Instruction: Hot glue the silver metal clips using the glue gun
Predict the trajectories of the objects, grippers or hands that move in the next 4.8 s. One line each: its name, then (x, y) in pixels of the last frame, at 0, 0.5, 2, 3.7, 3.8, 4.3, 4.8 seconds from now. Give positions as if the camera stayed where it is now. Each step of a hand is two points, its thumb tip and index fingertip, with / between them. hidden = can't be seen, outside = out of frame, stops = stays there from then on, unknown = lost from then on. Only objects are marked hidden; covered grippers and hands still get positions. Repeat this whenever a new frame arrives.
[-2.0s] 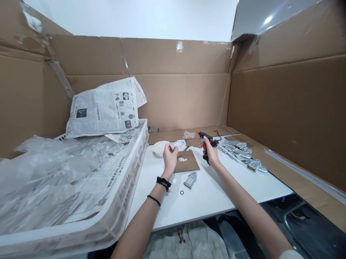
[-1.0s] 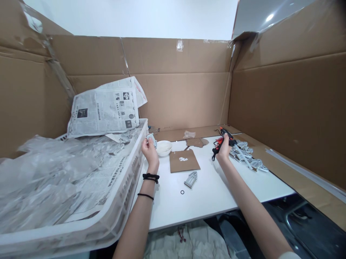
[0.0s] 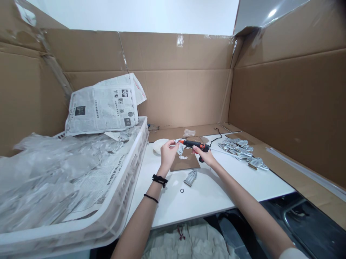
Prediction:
black and orange hot glue gun: (196, 145) (196, 145) (196, 145) hidden (230, 139) (197, 139) (200, 138)
silver metal clip: (180, 147) (181, 147) (181, 148) (159, 142) (159, 142) (180, 143) (184, 143)
left hand: (179, 144)/(179, 143) (179, 144)/(179, 143) (179, 145)/(179, 145) (158, 141)/(156, 138) (159, 140)/(156, 137) (179, 143)/(173, 136) (180, 141)/(176, 137)

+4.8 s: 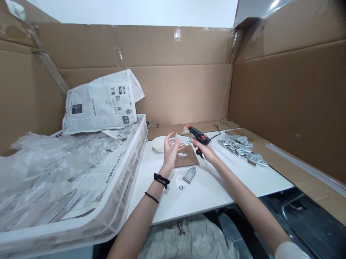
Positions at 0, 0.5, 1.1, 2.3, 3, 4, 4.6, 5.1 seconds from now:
black and orange hot glue gun: (198, 135) (210, 129) (215, 127) (207, 129) (205, 130) (211, 127) stops
silver metal clip: (183, 140) (192, 129) (198, 126) (190, 130) (189, 132) (193, 128) (198, 126) (196, 127)
left hand: (178, 139)/(174, 134) (201, 152)/(199, 148) (192, 146)/(194, 156) (171, 133)/(188, 142) (181, 138)/(182, 146) (201, 148)/(200, 149) (178, 138)/(179, 143) (171, 135)/(185, 147)
right hand: (192, 140)/(192, 143) (202, 132)/(203, 134) (207, 129)/(208, 132) (200, 133)/(200, 135) (198, 134)/(197, 137) (204, 131)/(204, 133) stops

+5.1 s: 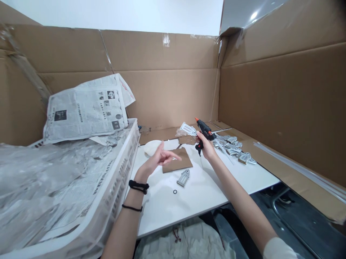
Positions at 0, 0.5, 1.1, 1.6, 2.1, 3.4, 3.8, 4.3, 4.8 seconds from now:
black and orange hot glue gun: (204, 129) (202, 131) (197, 134) (194, 135) (193, 137) (189, 138) (192, 138) (190, 139) (188, 139)
silver metal clip: (188, 130) (185, 132) (182, 135) (179, 139) (178, 140) (175, 144) (180, 133) hidden hidden
left hand: (162, 140)/(178, 151) (154, 136)/(169, 136) (161, 139)/(165, 151) (161, 139)/(169, 147) (156, 138)/(160, 137) (173, 149)/(170, 141) (178, 137)/(173, 133) unknown
right hand: (197, 133)/(198, 136) (195, 134)/(196, 137) (191, 137)/(190, 140) (188, 139)/(187, 141) (187, 140)/(187, 143) (185, 143)/(185, 145) (186, 139)/(185, 142) unknown

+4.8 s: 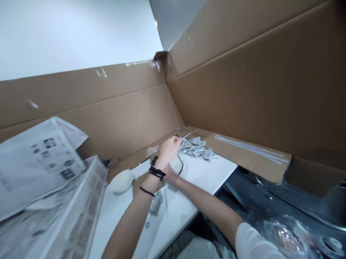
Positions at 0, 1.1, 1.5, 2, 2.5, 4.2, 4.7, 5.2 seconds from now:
black and orange hot glue gun: (155, 161) (160, 164) (159, 164) (149, 169) (146, 164) (147, 166) (146, 170) (146, 173)
silver metal clip: (156, 204) (114, 186) (109, 182) (140, 176) (138, 178) (142, 177) (132, 179) (129, 180)
left hand: (178, 140)/(179, 144) (113, 191)/(115, 189) (107, 187)/(108, 185) (142, 176)/(143, 179) (145, 180)/(139, 177) (144, 181)/(147, 183) (134, 181)/(138, 181) (131, 182)/(132, 179)
right hand: (154, 169)/(153, 167) (156, 168)/(159, 169) (156, 169)/(159, 170) (144, 176)/(149, 177) (140, 171)/(145, 174) (140, 174)/(145, 172) (140, 176)/(145, 174) unknown

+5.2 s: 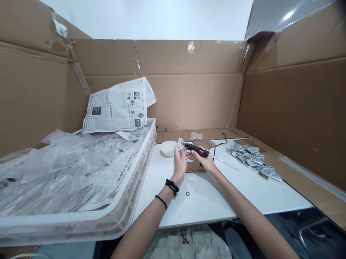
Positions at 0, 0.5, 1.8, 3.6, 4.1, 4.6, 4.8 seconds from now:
black and orange hot glue gun: (199, 147) (197, 150) (206, 143) (201, 148) stops

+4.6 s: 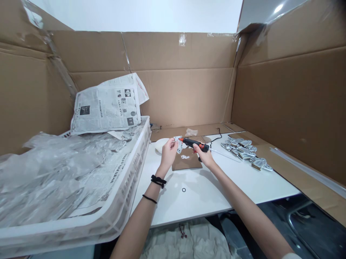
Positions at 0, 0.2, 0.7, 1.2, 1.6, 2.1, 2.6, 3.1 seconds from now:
black and orange hot glue gun: (195, 145) (195, 145) (196, 145) (196, 145) (209, 136) (227, 137) (251, 139) (204, 125)
silver metal clip: (178, 145) (179, 145) (178, 145) (178, 145) (177, 145) (163, 140) (151, 132) (184, 132)
left hand: (179, 141)/(179, 142) (179, 141)/(179, 142) (178, 142)/(179, 142) (178, 142)/(179, 143) (176, 143)/(177, 145) (162, 140)/(163, 136) (150, 137)/(153, 130) (179, 130)/(175, 113)
right hand: (193, 144)/(194, 151) (193, 144)/(195, 151) (193, 144)/(196, 152) (193, 144)/(195, 151) (210, 135)/(203, 142) (225, 133)/(221, 138) (243, 134)/(246, 138) (197, 128)/(196, 128)

